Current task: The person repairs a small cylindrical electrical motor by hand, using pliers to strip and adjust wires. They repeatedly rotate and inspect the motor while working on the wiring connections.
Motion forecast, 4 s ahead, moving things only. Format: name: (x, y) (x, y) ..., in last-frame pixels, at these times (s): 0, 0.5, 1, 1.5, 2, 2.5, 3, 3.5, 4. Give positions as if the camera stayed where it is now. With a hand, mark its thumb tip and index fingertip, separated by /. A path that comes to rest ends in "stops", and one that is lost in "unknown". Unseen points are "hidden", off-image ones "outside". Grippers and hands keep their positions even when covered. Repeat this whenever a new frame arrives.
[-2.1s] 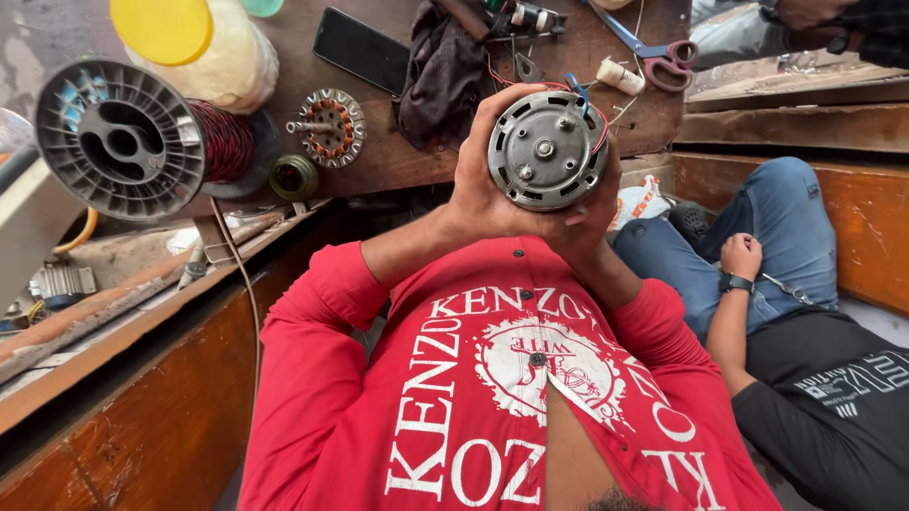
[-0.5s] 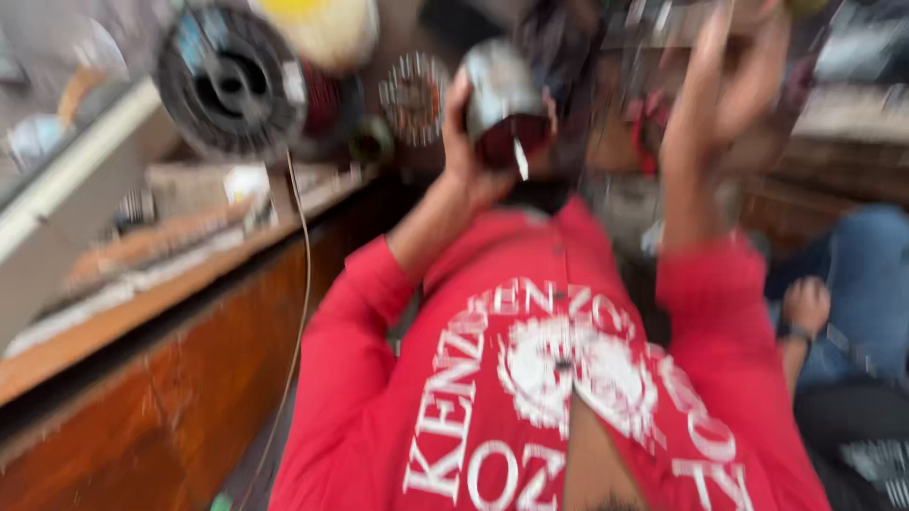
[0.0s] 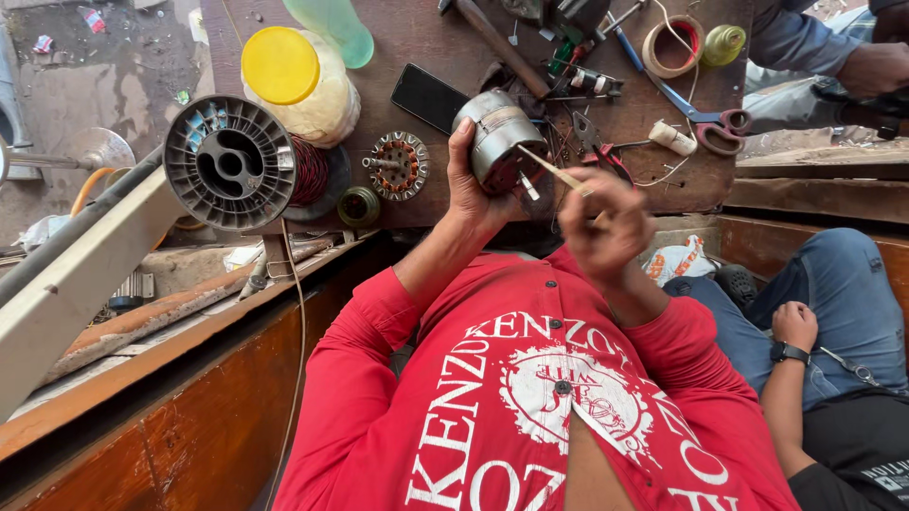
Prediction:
cylindrical metal electric motor: (498, 141) (504, 138) (536, 150) (541, 139) (552, 159) (593, 201) (589, 195) (601, 213) (600, 212)
long thin metal bolt: (551, 169) (573, 185) (608, 201) (609, 179) hidden hidden hidden hidden hidden
left hand: (462, 125)/(512, 121) (500, 170)/(472, 89) (556, 198)/(501, 90) (536, 159)/(511, 90) (583, 196)/(507, 111) (636, 252)/(546, 171) (639, 247)/(540, 161) (635, 275)/(545, 186) (640, 278)/(542, 188)
right hand: (574, 189)/(592, 180) (594, 206)/(588, 195) (636, 203)/(621, 195) (618, 194)/(623, 187) (630, 189)/(618, 173) (667, 207)/(629, 175) (646, 221)/(626, 186) (657, 237)/(635, 205) (636, 241)/(629, 202)

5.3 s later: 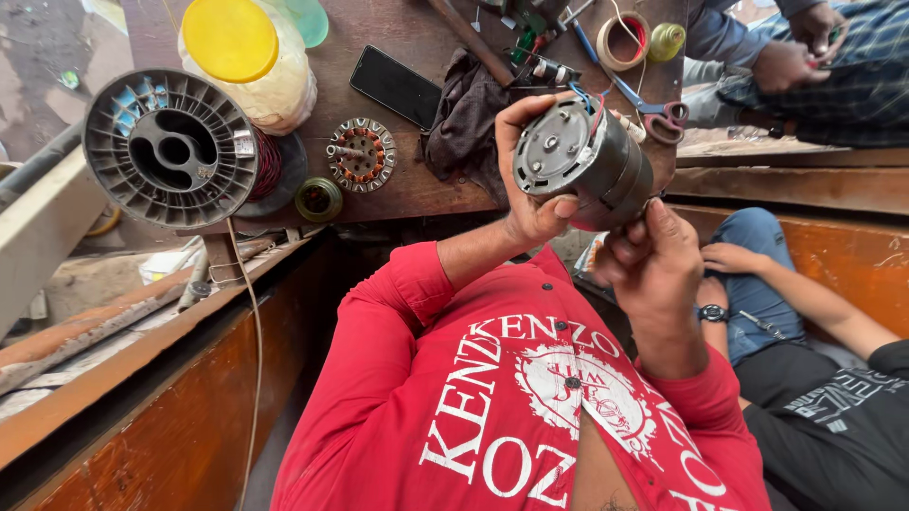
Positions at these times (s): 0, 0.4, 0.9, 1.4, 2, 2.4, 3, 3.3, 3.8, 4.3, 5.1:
cylindrical metal electric motor: (584, 165) (586, 157) (591, 169) (566, 195) (551, 195) (552, 195) (521, 206) (507, 214) (521, 188) (485, 171) (521, 184)
long thin metal bolt: hidden hidden (596, 233) (571, 250) hidden hidden hidden hidden hidden (514, 191) hidden
left hand: (568, 207)/(541, 99) (560, 192)/(557, 97) (554, 141)/(595, 119) (538, 154)/(586, 159) (515, 156)/(547, 164) (517, 152)/(548, 175) (493, 206)/(512, 165) (475, 180)/(503, 192) (449, 129)/(441, 134) (510, 208)/(465, 129) (533, 227)/(519, 147)
right hand: (665, 207)/(642, 234) (643, 218)/(636, 224) (600, 248)/(694, 157) (560, 265)/(608, 130) (547, 234)/(592, 145) (554, 231)/(609, 128) (561, 230)/(576, 149) (541, 268)/(533, 172) (525, 227)/(529, 159) (474, 203)/(510, 150) (556, 223)/(533, 167)

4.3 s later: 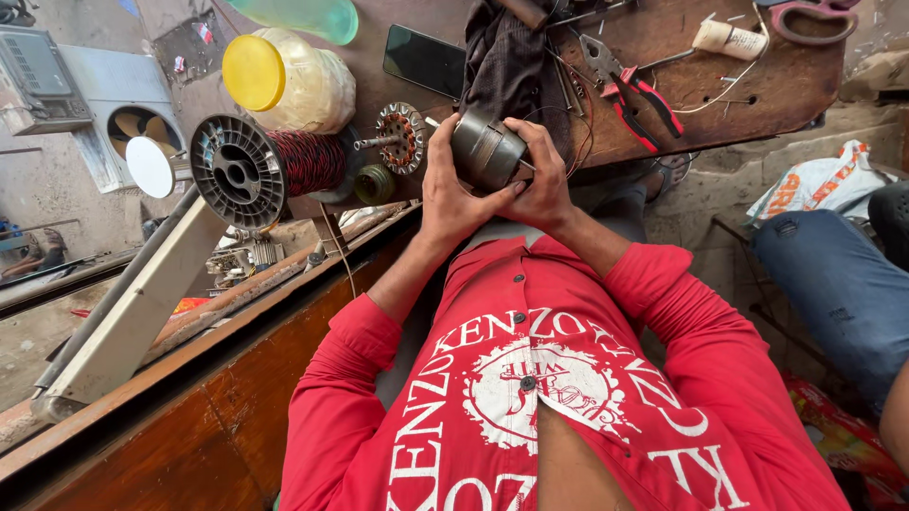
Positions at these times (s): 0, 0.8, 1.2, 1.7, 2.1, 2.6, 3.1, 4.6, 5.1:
cylindrical metal electric motor: (487, 149) (503, 166) (534, 181) (524, 192) (499, 207) (503, 202) (438, 193) (504, 125) (510, 117)
long thin metal bolt: (524, 165) hidden hidden hidden hidden hidden (413, 258) (534, 144) (541, 136)
left hand: (519, 185)/(452, 111) (523, 210)/(467, 136) (554, 240)/(498, 142) (542, 254)/(473, 167) (515, 274)/(441, 192) (512, 277)/(447, 187) (388, 190)/(412, 152) (524, 155)/(480, 92) (526, 131)/(491, 80)
right hand: (488, 181)/(513, 120) (542, 207)/(539, 137) (552, 216)/(565, 154) (516, 246)/(567, 168) (498, 261)/(547, 183) (498, 251)/(545, 171) (433, 269)/(483, 177) (587, 102)/(590, 93) (565, 105)/(569, 98)

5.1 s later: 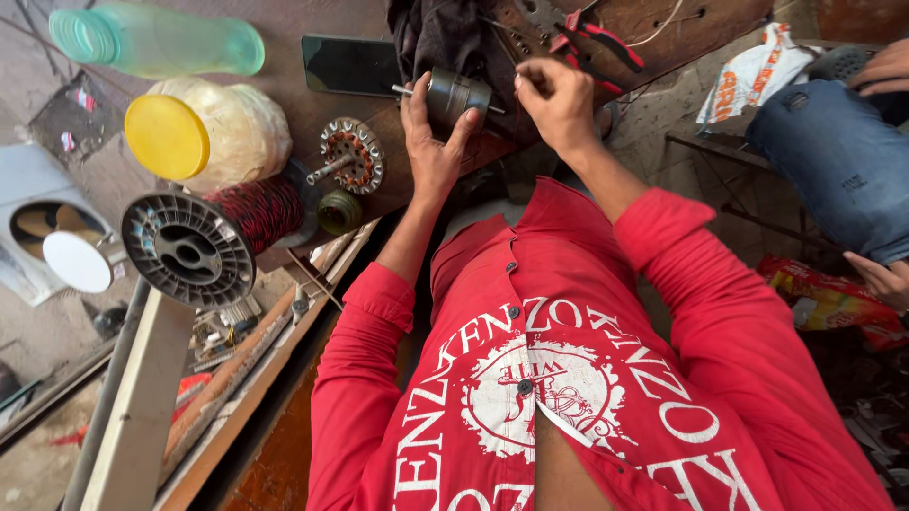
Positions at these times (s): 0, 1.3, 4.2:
right hand: (511, 69)/(512, 61) (500, 49)/(499, 46) unknown

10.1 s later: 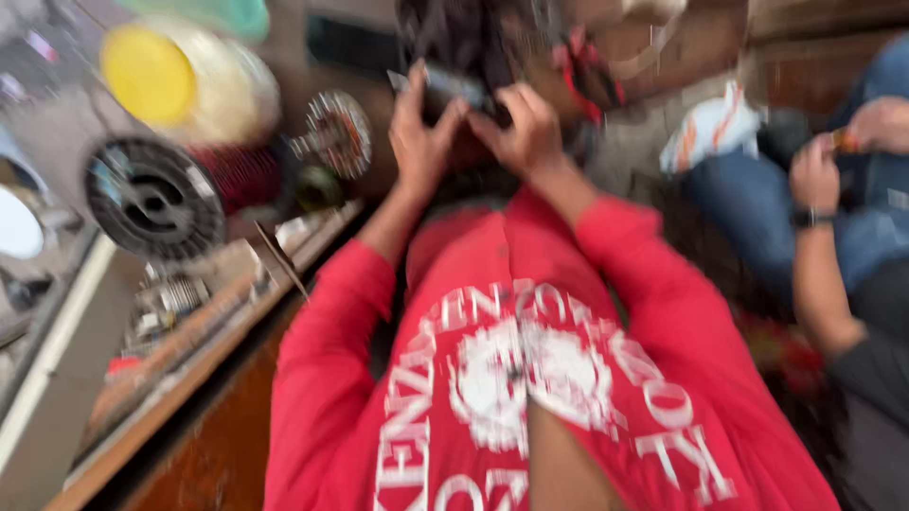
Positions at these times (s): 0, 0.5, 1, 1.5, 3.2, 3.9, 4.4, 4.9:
right hand: (458, 119)/(494, 102) (455, 118)/(486, 99) (461, 112)/(492, 100) (460, 111)/(488, 98) (484, 94)/(487, 91) (478, 95)/(480, 100) (479, 85)/(481, 101) (486, 79)/(478, 104)

